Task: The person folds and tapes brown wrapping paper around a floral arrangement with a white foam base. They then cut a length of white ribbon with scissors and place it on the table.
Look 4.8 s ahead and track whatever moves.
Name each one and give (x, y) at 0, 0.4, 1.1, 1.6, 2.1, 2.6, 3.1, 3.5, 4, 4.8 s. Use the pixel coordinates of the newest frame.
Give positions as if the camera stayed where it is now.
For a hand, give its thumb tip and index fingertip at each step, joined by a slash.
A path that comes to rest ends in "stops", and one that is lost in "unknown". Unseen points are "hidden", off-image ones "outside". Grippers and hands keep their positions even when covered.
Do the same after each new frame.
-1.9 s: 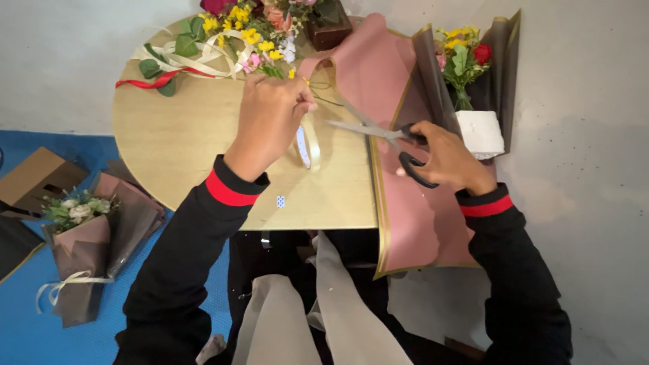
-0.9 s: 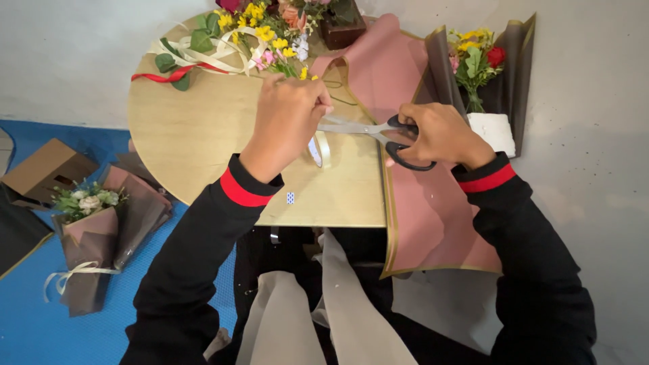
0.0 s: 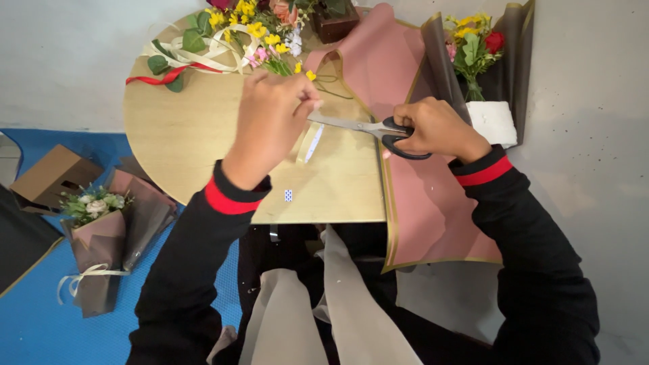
black-handled scissors: (375, 128) (375, 128) (373, 129) (373, 129) (374, 129) (376, 130) (375, 129) (374, 128) (366, 130) (320, 112)
left hand: (317, 110)/(314, 105) (261, 213)/(262, 206) (263, 217)/(249, 165) (261, 205)/(237, 153) (265, 239)/(252, 171) (269, 239)/(258, 228) (266, 255)/(264, 240) (279, 205)/(270, 198) (314, 142)/(316, 118) (310, 146)/(309, 143)
right hand: (402, 147)/(408, 130) (400, 149)/(405, 131) (388, 144)/(412, 136) (386, 146)/(411, 136) (388, 145)/(410, 137) (390, 143)/(411, 138) (389, 145)/(411, 137) (400, 149)/(402, 133) (368, 157)/(377, 141) (309, 139)/(319, 122)

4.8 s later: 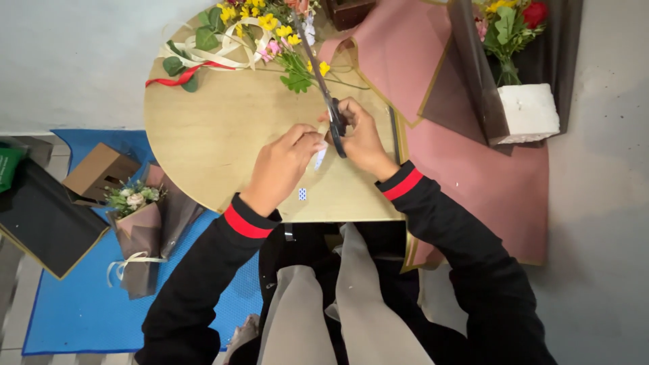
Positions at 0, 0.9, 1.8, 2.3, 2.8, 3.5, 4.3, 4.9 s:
black-handled scissors: (331, 106) (336, 102) (425, 135) (406, 125) (409, 130) (409, 132) stops
roll of clear tape: (321, 148) (328, 137) (337, 141) (334, 142) (334, 144) (338, 142) stops
left hand: (320, 144)/(318, 141) (316, 126)/(310, 118) (319, 81)/(333, 90) (322, 85)/(331, 93) (325, 88)/(332, 97) (310, 205)/(308, 211) (311, 217)/(304, 165) (310, 205)/(309, 159)
right hand: (320, 135)/(330, 117) (331, 132)/(343, 121) (438, 163)/(453, 144) (422, 141)/(449, 129) (426, 140)/(453, 134) (431, 144)/(453, 139) (425, 147)/(447, 142) (425, 150)/(445, 144)

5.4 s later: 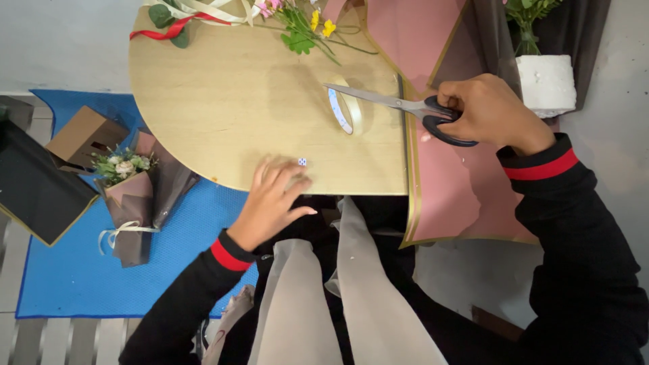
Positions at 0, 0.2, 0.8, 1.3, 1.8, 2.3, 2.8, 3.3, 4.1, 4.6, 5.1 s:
left hand: (314, 209)/(309, 181) (315, 199)/(310, 189) (308, 192)/(310, 185) (307, 197)/(311, 195) (306, 193)/(306, 183) (313, 204)/(314, 202) (311, 215)/(311, 215) (310, 224)/(317, 220) (305, 231)/(319, 217) (307, 234)/(323, 224) (346, 143)/(323, 107)
right hand: (433, 123)/(458, 116) (437, 121)/(459, 116) (432, 124)/(457, 117) (431, 123)/(457, 118) (433, 122)/(454, 117) (439, 128)/(444, 114) (439, 129)/(444, 114) (439, 130)/(445, 115) (439, 128)/(444, 115) (442, 129)/(446, 116) (432, 139)/(441, 124)

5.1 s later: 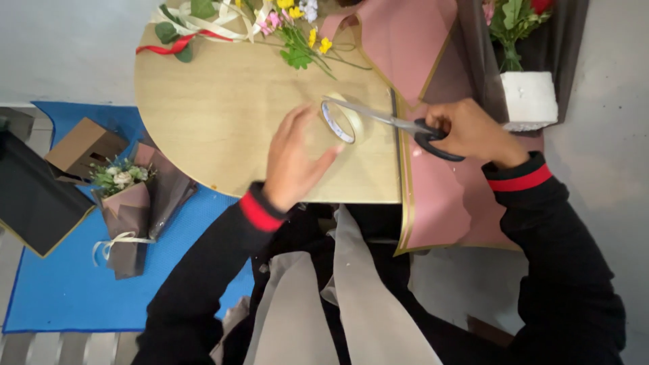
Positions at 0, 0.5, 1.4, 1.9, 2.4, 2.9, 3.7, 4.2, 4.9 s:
black-handled scissors: (409, 126) (410, 131) (400, 118) (389, 80) (367, 87) (424, 124) (407, 171) (404, 166) (415, 174)
roll of clear tape: (342, 120) (344, 115) (343, 113) (362, 148) (349, 142) (334, 151) (331, 152) (339, 148) (335, 148)
left hand: (340, 152)/(317, 118) (361, 124)/(345, 89) (352, 112)/(342, 85) (373, 132)/(376, 107) (364, 113)/(362, 107) (355, 121)/(355, 115) (340, 116)/(348, 118) (343, 116)/(350, 118) (340, 109)/(347, 111)
right hand: (422, 148)/(430, 135) (417, 156)/(427, 145) (399, 139)/(414, 130) (358, 117)/(379, 98) (343, 121)/(362, 111) (413, 149)/(424, 135) (423, 207)/(436, 176) (418, 206)/(439, 174) (439, 216)/(461, 183)

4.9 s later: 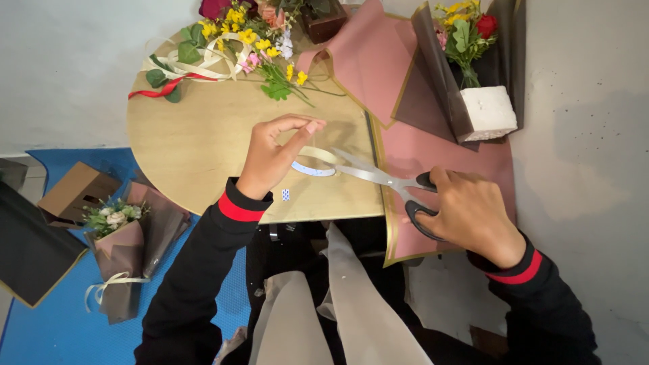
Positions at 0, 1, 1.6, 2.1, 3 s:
black-handled scissors: (393, 182) (385, 166) (392, 157) (374, 148) (365, 155)
left hand: (316, 127)/(323, 128) (316, 132)/(316, 123) (309, 128)/(308, 120) (317, 139)/(317, 132) (319, 141)/(321, 136)
right hand: (420, 219)/(436, 186) (411, 194)/(418, 166) (419, 188)/(425, 158) (405, 175)/(405, 138) (394, 175)/(402, 154)

